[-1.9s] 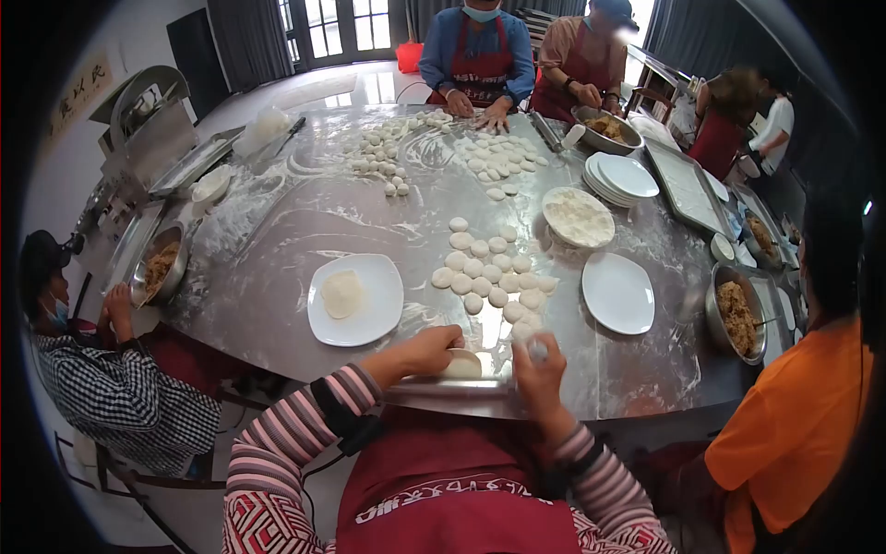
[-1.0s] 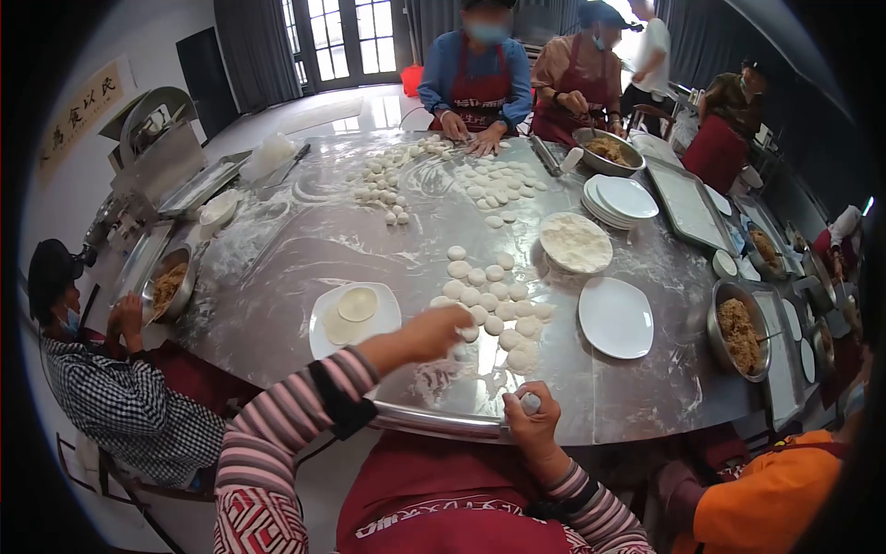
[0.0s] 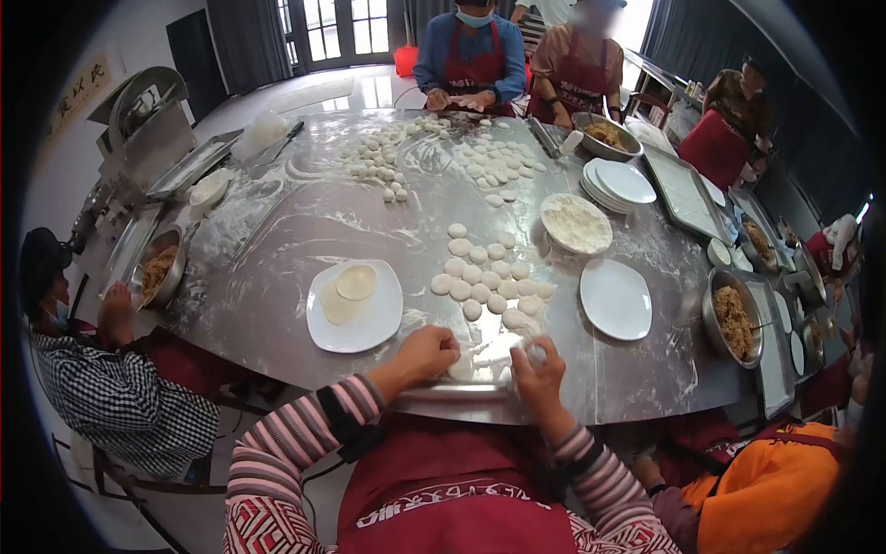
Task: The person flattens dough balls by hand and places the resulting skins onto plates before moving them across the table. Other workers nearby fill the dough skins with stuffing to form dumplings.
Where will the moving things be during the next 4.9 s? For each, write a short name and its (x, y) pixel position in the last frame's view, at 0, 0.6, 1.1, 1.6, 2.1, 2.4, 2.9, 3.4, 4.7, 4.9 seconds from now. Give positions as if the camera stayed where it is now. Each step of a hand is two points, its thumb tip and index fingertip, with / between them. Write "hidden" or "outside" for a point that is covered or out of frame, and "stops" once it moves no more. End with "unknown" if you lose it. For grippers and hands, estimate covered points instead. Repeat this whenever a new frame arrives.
steel rolling pin with handle: (464, 392) (469, 381) (467, 370) (467, 366) (464, 366) (459, 403) (458, 408) (457, 402) (465, 390) (465, 390)
round dough piece: (461, 366) (469, 366) (471, 361) (472, 356) (474, 351) (464, 369) stops
left hand: (457, 354)/(451, 354) (466, 363)/(464, 360) (462, 357)/(457, 352) (462, 348)/(458, 343) (469, 352)/(466, 349) (457, 365)/(457, 359) (451, 361)/(450, 353) (456, 361)/(455, 356) (461, 365)/(456, 359) (464, 372)/(461, 359)
right hand: (511, 350)/(524, 350) (509, 330)/(521, 330) (503, 320)/(516, 320) (499, 304)/(513, 305) (498, 308)/(512, 308) (514, 365)/(527, 362) (513, 372)/(527, 371) (517, 364)/(527, 365) (591, 326)/(599, 324) (595, 335)/(597, 332)

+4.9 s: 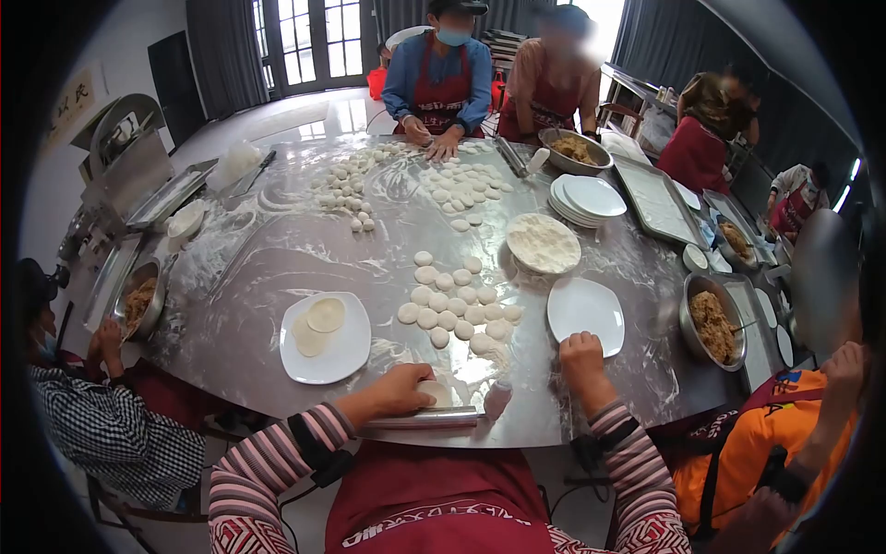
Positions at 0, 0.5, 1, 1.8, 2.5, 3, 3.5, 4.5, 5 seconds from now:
steel rolling pin with handle: (433, 418) (433, 418) (441, 436) (424, 432) (431, 420) (430, 427) (429, 424) (430, 417) (428, 404)
white square plate: (586, 316) (566, 344) stops
round dough piece: (435, 395) (434, 398) (510, 342) (569, 321) stops
left hand: (432, 400)/(430, 387) (431, 402)/(432, 394) (514, 317)/(514, 325) (415, 350)/(415, 341) (424, 391)/(422, 387) (421, 395)/(415, 389) (418, 396)/(416, 390) (422, 393)/(417, 391) (428, 395)/(422, 389)
right hand: (566, 354)/(568, 351) (482, 406)/(488, 383) (487, 432)/(493, 411) (486, 419)/(494, 398) (479, 377)/(488, 374) (480, 385)/(490, 383) (482, 388)/(492, 383) (478, 372)/(488, 372) (471, 354)/(482, 349)

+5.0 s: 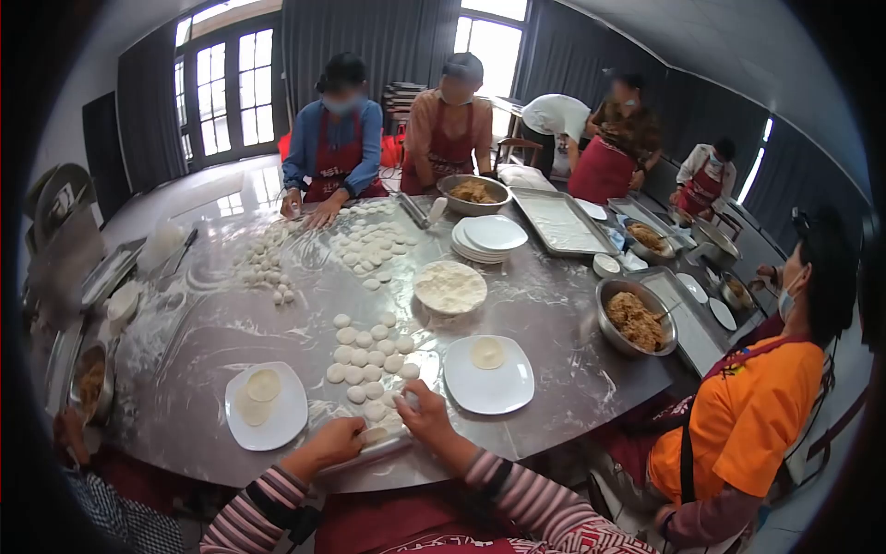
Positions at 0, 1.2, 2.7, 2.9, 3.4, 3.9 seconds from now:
steel rolling pin with handle: (371, 452) (375, 465) (383, 477) (383, 475) (374, 457) (370, 457)
round dough piece: (371, 435) (381, 444) (471, 381) stops
left hand: (368, 442)/(362, 439) (373, 434)/(368, 430) (406, 389)/(404, 379) (400, 397)/(397, 388) (371, 442)/(366, 439) (371, 443)/(369, 439)
right hand: (396, 398)/(405, 392) (410, 420)/(420, 414) (417, 452)/(425, 441) (416, 448)/(424, 437) (394, 409)/(403, 401) (399, 409)/(406, 405)

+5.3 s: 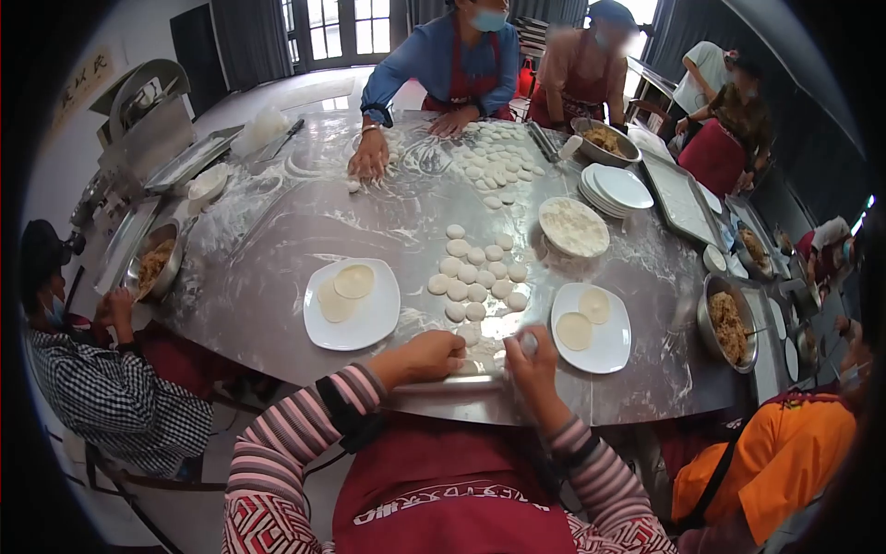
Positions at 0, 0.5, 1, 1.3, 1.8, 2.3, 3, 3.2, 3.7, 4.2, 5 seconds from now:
steel rolling pin with handle: (457, 384) (454, 397) (453, 406) (463, 371) (466, 373) (466, 367) (461, 394) (459, 408) (470, 407) (454, 398) (458, 405)
round dough piece: (468, 367) (463, 375) (465, 372) (480, 350) (482, 350) (477, 348) (469, 376) (474, 375) (601, 339) stops
round dough piece: (469, 334) (469, 334) (469, 334) (469, 334) (469, 334) (469, 334) (469, 334) (472, 337) (478, 345) (457, 362) (459, 378)
left hand: (459, 365)/(456, 359) (457, 364)/(453, 359) (451, 362)/(449, 359) (470, 351)/(462, 346) (469, 353)/(463, 350) (466, 351)/(460, 346) (464, 368)/(453, 363) (492, 361)/(486, 355) (469, 341)/(486, 334) (455, 354)/(452, 342) (454, 366)/(453, 361)
right hand: (507, 341)/(520, 338) (511, 361)/(523, 357) (512, 370)/(524, 365) (500, 319)/(513, 315) (502, 327)/(514, 322) (499, 317)/(512, 312) (510, 364)/(523, 357) (510, 394)/(522, 386) (511, 389)/(524, 379) (509, 371)/(519, 367) (514, 364)/(525, 360)

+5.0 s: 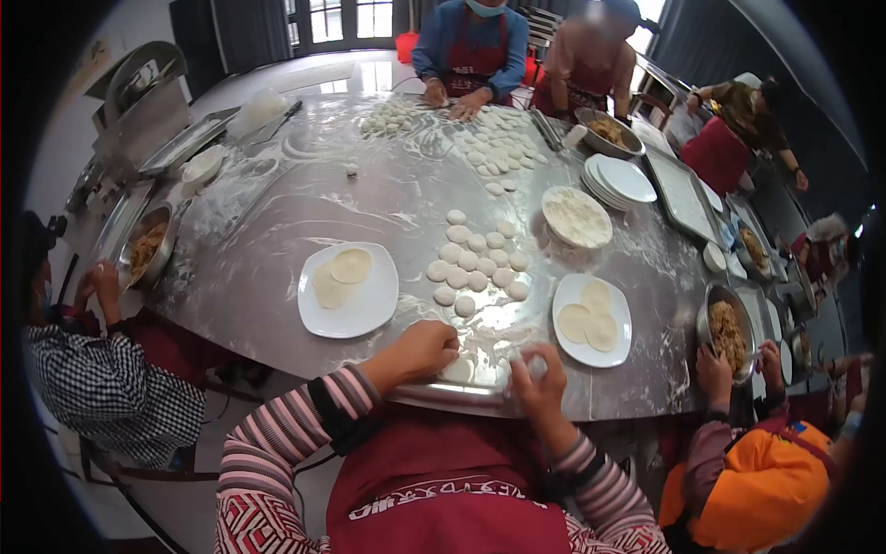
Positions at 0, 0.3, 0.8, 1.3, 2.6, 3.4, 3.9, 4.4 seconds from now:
steel rolling pin with handle: (457, 397) (464, 360) (462, 367) (468, 367) (464, 371) (460, 383) (461, 372) (474, 399)
round dough piece: (458, 368) (478, 338) (482, 337) (486, 337) (467, 351) (466, 360) (469, 350) (580, 320)
left hand: (454, 357)/(452, 351) (464, 344)/(460, 341) (471, 351)/(465, 346) (464, 345)/(458, 343) (462, 350)/(458, 345) (466, 342)/(460, 338) (462, 350)/(450, 347) (498, 304)/(503, 289)
right hand: (515, 356)/(527, 352) (499, 308)/(510, 303) (512, 316)/(520, 314) (511, 316)/(517, 314) (505, 322)/(518, 321) (509, 348)/(524, 346) (506, 335)/(519, 329) (509, 386)/(520, 375)

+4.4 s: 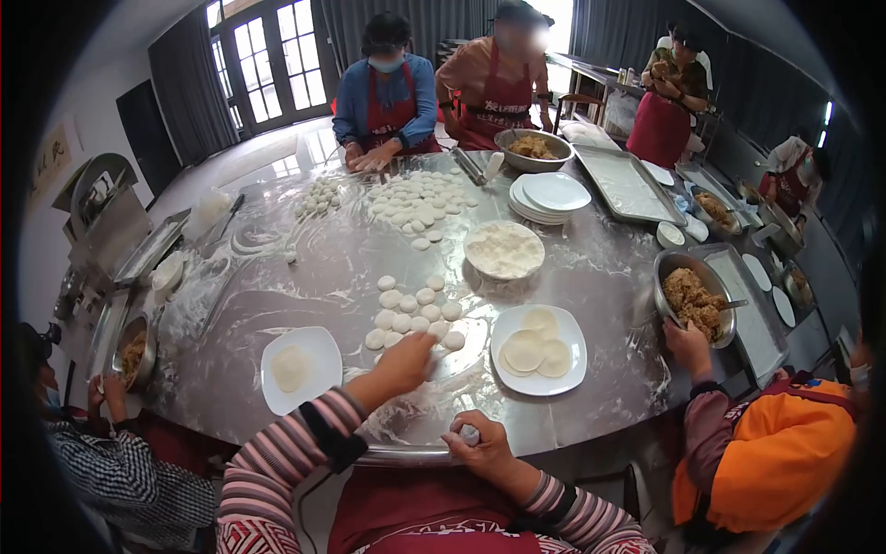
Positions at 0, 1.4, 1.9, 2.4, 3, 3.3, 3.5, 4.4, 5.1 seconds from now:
steel rolling pin with handle: (411, 454) (422, 427) (417, 421) (409, 421) (399, 445) (401, 437) (403, 414) (403, 424) (404, 426)
left hand: (430, 359)/(433, 344) (407, 410)/(407, 412) (413, 405)/(410, 400) (412, 403)/(409, 398) (407, 408)/(404, 404) (404, 409)/(402, 407) (409, 398)/(406, 397) (408, 415)/(406, 408) (409, 398)/(405, 395)
right hand: (445, 437)/(452, 425) (449, 386)/(456, 374) (439, 372)/(445, 367) (433, 368)/(441, 364) (443, 406)/(453, 402) (439, 391)/(451, 385) (421, 358)/(434, 352) (433, 370)/(445, 368) (434, 377)/(448, 372)

